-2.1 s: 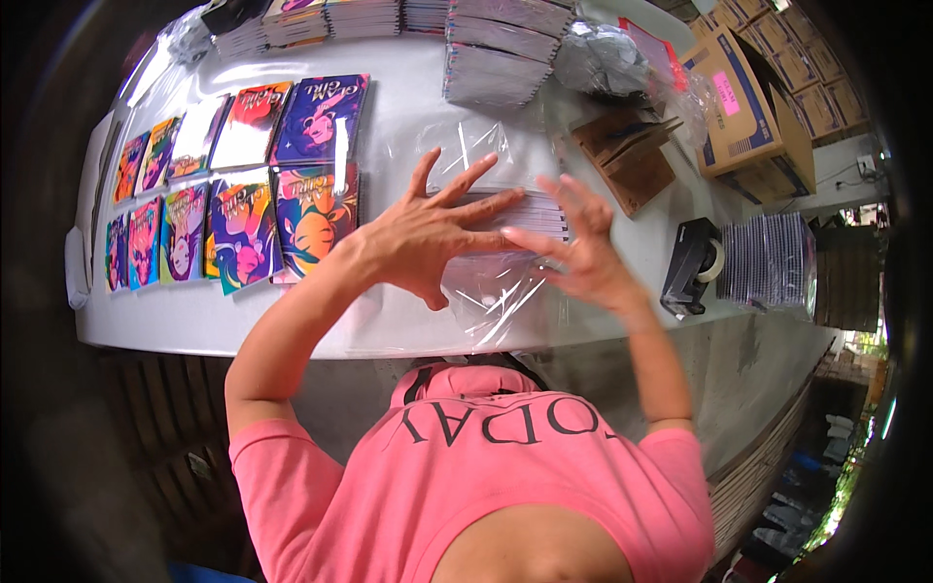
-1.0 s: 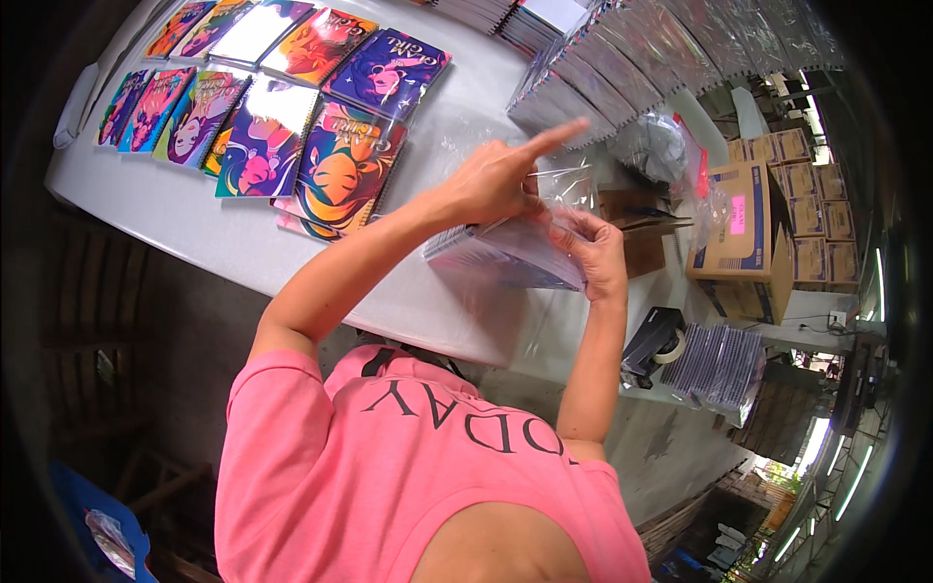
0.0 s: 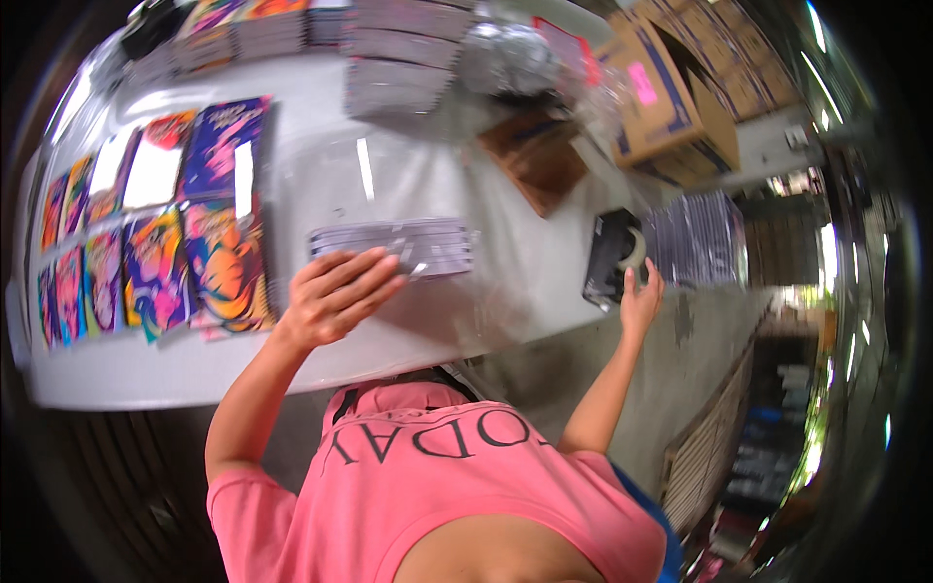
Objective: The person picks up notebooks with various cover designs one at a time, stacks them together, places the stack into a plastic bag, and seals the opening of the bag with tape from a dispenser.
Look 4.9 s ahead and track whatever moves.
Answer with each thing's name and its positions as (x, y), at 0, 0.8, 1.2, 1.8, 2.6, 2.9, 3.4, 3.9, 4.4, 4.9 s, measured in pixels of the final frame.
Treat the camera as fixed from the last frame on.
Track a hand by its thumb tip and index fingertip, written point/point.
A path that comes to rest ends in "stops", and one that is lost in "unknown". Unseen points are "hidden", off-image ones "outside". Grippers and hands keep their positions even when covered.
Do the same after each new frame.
plastic-wrapped bundle of notebooks: (394, 248) (388, 245) (386, 244) (390, 254) (741, 237) (744, 237) (732, 237) stops
notebook with orange-headband girl cover: (226, 265) (226, 265) (226, 265) (226, 265) (226, 265) (226, 265) (226, 265) (225, 252) (257, 242) (151, 408)
piece of clear tape: hidden (624, 318) (431, 307) hidden hidden hidden hidden hidden hidden hidden
left hand: (370, 286)/(393, 274) (360, 280)/(378, 278) (366, 281)/(380, 270) (348, 278)/(340, 215) (723, 211)/(729, 217) (752, 233)/(721, 190) (655, 181)/(638, 159) (165, 394)/(154, 380) (158, 306)/(152, 295) (125, 469)/(115, 407)
right hand: (624, 267)/(635, 259) (621, 320)/(620, 320) (461, 284)/(431, 307) (441, 299)/(442, 319) (751, 360)/(753, 334) (695, 360)/(691, 354) (615, 322)/(611, 312) (227, 348)/(205, 294) (261, 283)/(259, 266) (130, 326)/(108, 293)

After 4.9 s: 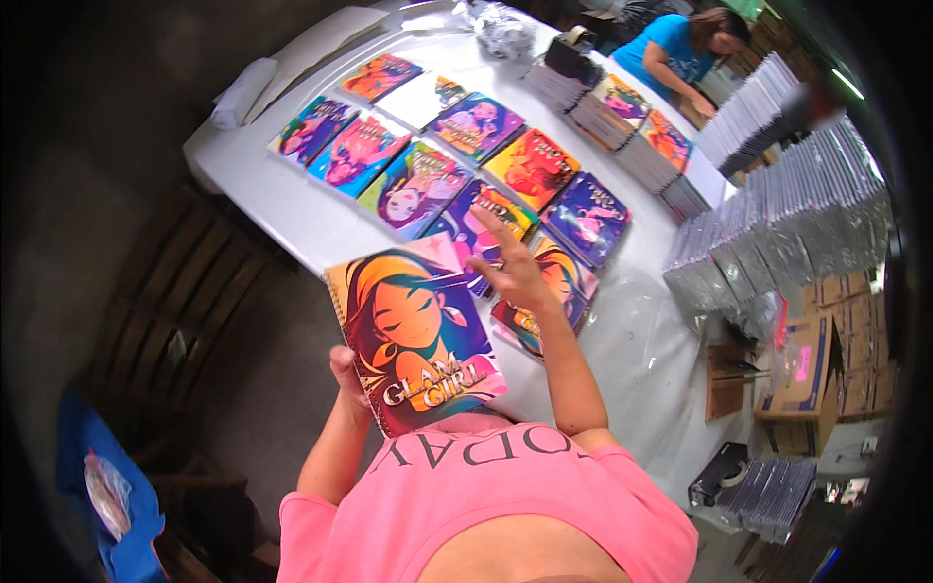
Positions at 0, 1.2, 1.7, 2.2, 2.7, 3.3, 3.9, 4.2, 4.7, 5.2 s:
notebook with orange-headband girl cover: (415, 332) (270, 267) hidden hidden hidden hidden hidden hidden hidden hidden
notebook with pink girl on purple and rainbow cover: (478, 226) (336, 292) (319, 211) hidden hidden hidden hidden hidden hidden hidden
notebook with purple-haired girl on green cover: (415, 188) (423, 159) (288, 259) hidden hidden hidden hidden hidden hidden hidden
notebook with pink girl on light blue cover: (359, 153) (359, 153) (355, 146) (269, 217) (260, 239) hidden hidden hidden hidden hidden
notebook with dark blue multicolour girl cover: (313, 128) (313, 128) (313, 128) (313, 128) (291, 124) (295, 216) hidden hidden hidden hidden
notebook with orange girl on purple swirl cover: (380, 76) (380, 76) (380, 76) (380, 76) (380, 76) (384, 78) (294, 176) (291, 186) (298, 206) (307, 229)
notebook with sunglasses girl on cream cover: (423, 99) (423, 99) (423, 99) (423, 99) (423, 99) (423, 99) (427, 98) (425, 87) (360, 182) (424, 45)
notebook with violet girl cover: (475, 127) (475, 127) (475, 127) (475, 127) (475, 127) (475, 127) (475, 127) (475, 127) (359, 122) (324, 130)
left hand: (341, 348)/(394, 299) (287, 299)/(304, 272) (259, 254)/(290, 234) (246, 248)/(268, 227) (232, 251)/(251, 234) (255, 216)/(277, 198) (257, 200)/(276, 177) (260, 200)/(282, 181) unknown
right hand: (470, 265)/(473, 222) (460, 182)/(457, 176) (340, 165)/(340, 147) (256, 245)/(254, 234) (294, 136)/(297, 123) (369, 100)/(376, 84) (382, 113)/(394, 89) (425, 92)/(429, 84) (410, 113)/(407, 106) (453, 53)/(454, 44)

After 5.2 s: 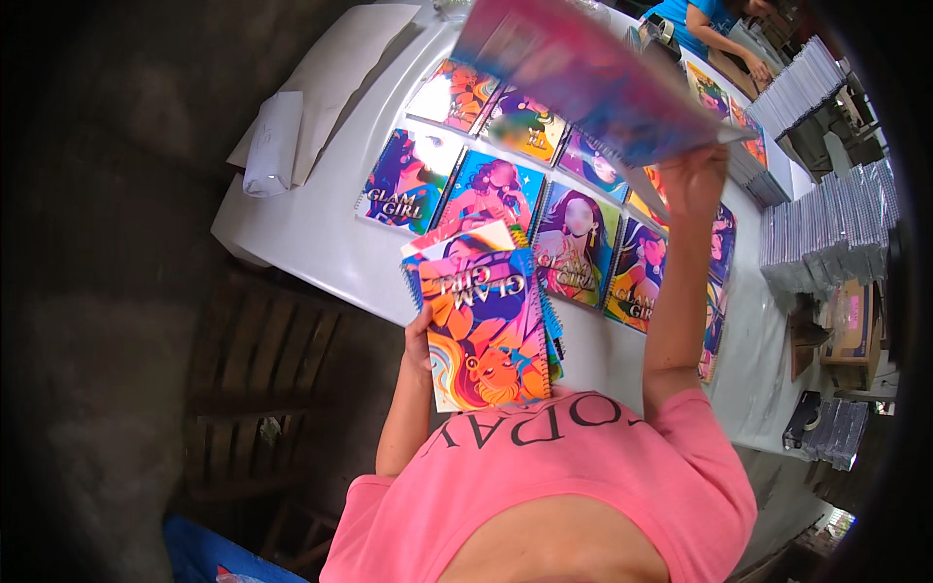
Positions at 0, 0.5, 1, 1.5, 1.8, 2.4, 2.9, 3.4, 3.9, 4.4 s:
notebook with orange girl on purple swirl cover: (485, 329) (474, 416) (489, 422) (491, 420) (493, 418) hidden hidden hidden hidden hidden
notebook with sunglasses girl on cream cover: (590, 80) (515, 330) (531, 339) (531, 340) (523, 323) (596, 292) (606, 303) hidden hidden hidden
notebook with violet girl cover: (468, 199) (426, 224) (431, 241) (368, 181) (715, 46) (533, 354) (563, 364) (678, 384) (690, 330) hidden
notebook with red girl on yellow cover: (662, 188) (662, 188) (662, 188) (662, 188) (662, 188) (662, 188) (694, 190) (625, 382) (631, 370) (629, 344)
notebook with navy starry girl cover: (722, 240) (722, 240) (722, 240) (722, 240) (722, 240) (722, 240) (722, 240) (722, 240) (712, 236) (714, 348)
left hand: (426, 311)/(457, 287) (453, 338)/(488, 320) (478, 349)/(508, 336) (481, 352)/(506, 337) (469, 345)/(498, 322) (484, 311)/(525, 284) (498, 327)/(536, 291) (570, 383)/(593, 342) (584, 386)/(607, 339) (618, 341)/(654, 312)
right hand: (705, 150)/(698, 132) (555, 281)/(546, 287) (413, 305)/(410, 287) (418, 136)/(386, 127) unknown

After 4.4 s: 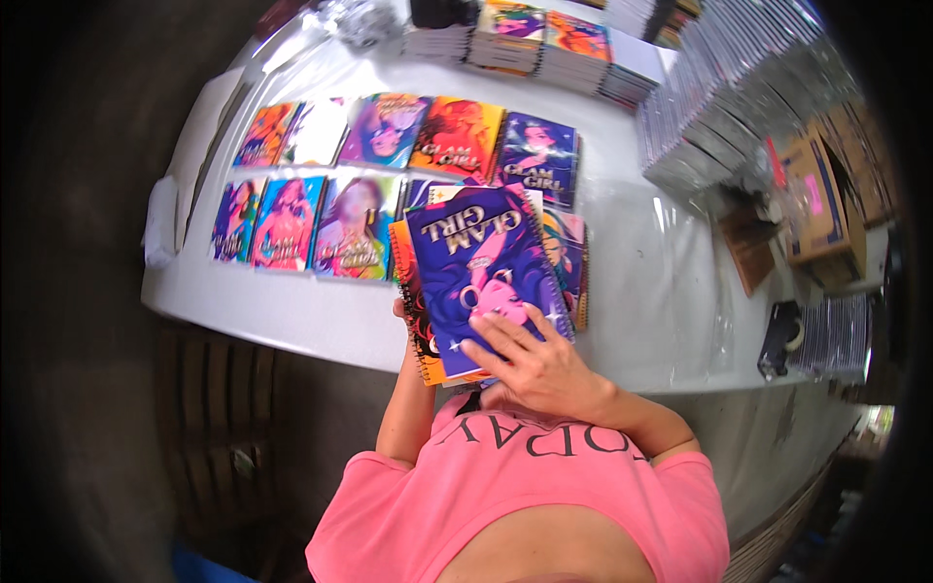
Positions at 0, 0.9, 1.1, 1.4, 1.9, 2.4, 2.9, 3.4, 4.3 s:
stack of assorted spiral notebooks: hidden (700, 301) (690, 297) (687, 291) (689, 289) (691, 293) (683, 298) (675, 295) (650, 268)
left hand: (388, 305)/(442, 263) (691, 335)/(650, 265) (683, 334)/(638, 269) (684, 326)/(648, 266) (676, 321)/(649, 267) (683, 324)/(652, 275) (678, 325)/(639, 282) (664, 315)/(625, 283) (580, 284)/(556, 261)
right hand: (503, 370)/(479, 342) (713, 335)/(723, 269) (699, 331)/(714, 260) (690, 322)/(695, 273) (689, 317)/(701, 276) (688, 322)/(716, 271) (681, 320)/(705, 270) (682, 319)/(683, 275) (666, 279)/(656, 274)

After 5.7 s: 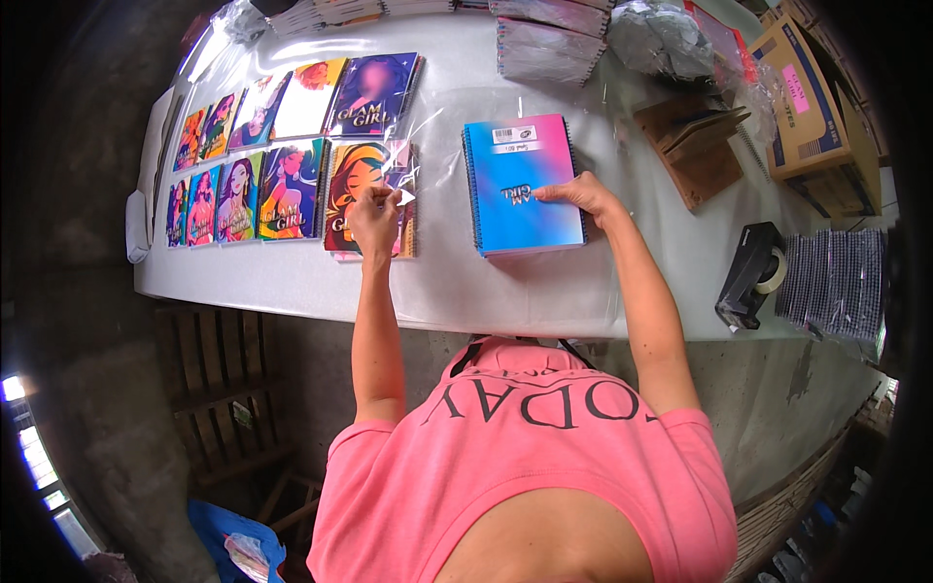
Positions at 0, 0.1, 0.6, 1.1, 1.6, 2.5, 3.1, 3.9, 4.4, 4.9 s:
clear plastic bag: (397, 168) (402, 170) (514, 208) (524, 208) (528, 210) (522, 203) (527, 205) (525, 200) (529, 198) (532, 198)
left hand: (403, 194)/(380, 185) (411, 199)/(383, 169) (516, 209)/(495, 133) (521, 202)/(492, 128) (558, 222)/(525, 137) (488, 84)/(479, 72) (521, 234)/(523, 181) (526, 226)/(580, 176) (525, 229)/(549, 162) (527, 234)/(551, 170)
right hand: (537, 197)/(544, 194) (538, 197)/(545, 194) (540, 196)/(545, 195) (533, 200)/(538, 191) (538, 200)/(585, 165) (540, 201)/(588, 162) (616, 229)/(655, 223) (569, 233)/(575, 188) (546, 339)/(532, 306) (552, 71)/(562, 32)

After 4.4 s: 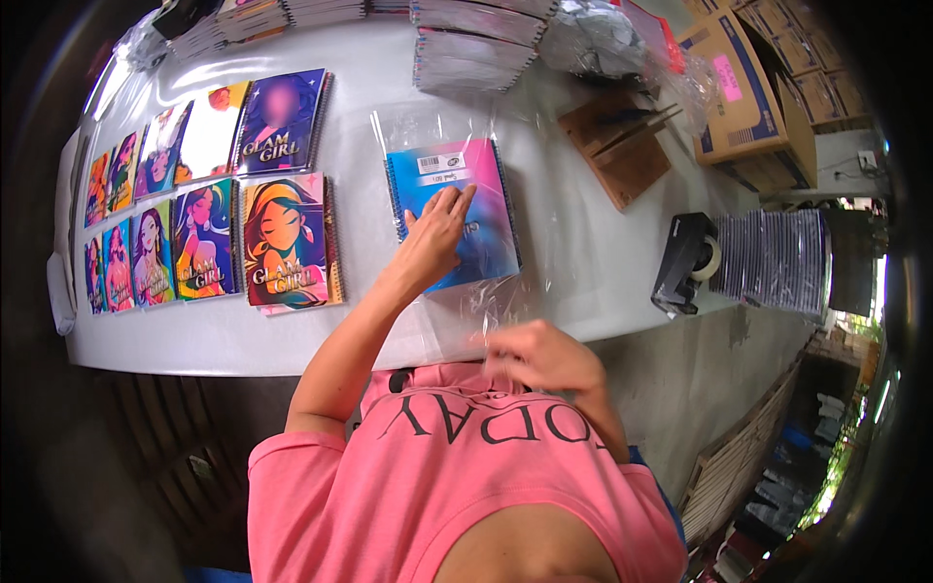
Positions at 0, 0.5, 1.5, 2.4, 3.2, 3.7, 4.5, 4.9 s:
stack of assorted spiral notebooks: (452, 213) (456, 215) (457, 216) (441, 215) (451, 216) (457, 211) (478, 229) (481, 238)
clear plastic bag: (455, 226) (458, 226) (461, 226) (447, 225) (460, 233) (465, 229) (476, 248) (478, 244)
left hand: (453, 257)/(474, 186) (456, 263)/(477, 195) (482, 264)/(455, 179) (419, 241)/(420, 181) (436, 241)/(429, 180) (440, 230)/(383, 162) (475, 301)/(360, 208) (490, 319)/(367, 202)
right hand: (495, 373)/(475, 343) (473, 85)/(486, 40) (457, 231)/(441, 211) (696, 303)/(699, 304) (556, 256)/(548, 211) (485, 209)/(522, 142) (514, 297)/(545, 168) (529, 295)/(556, 160)

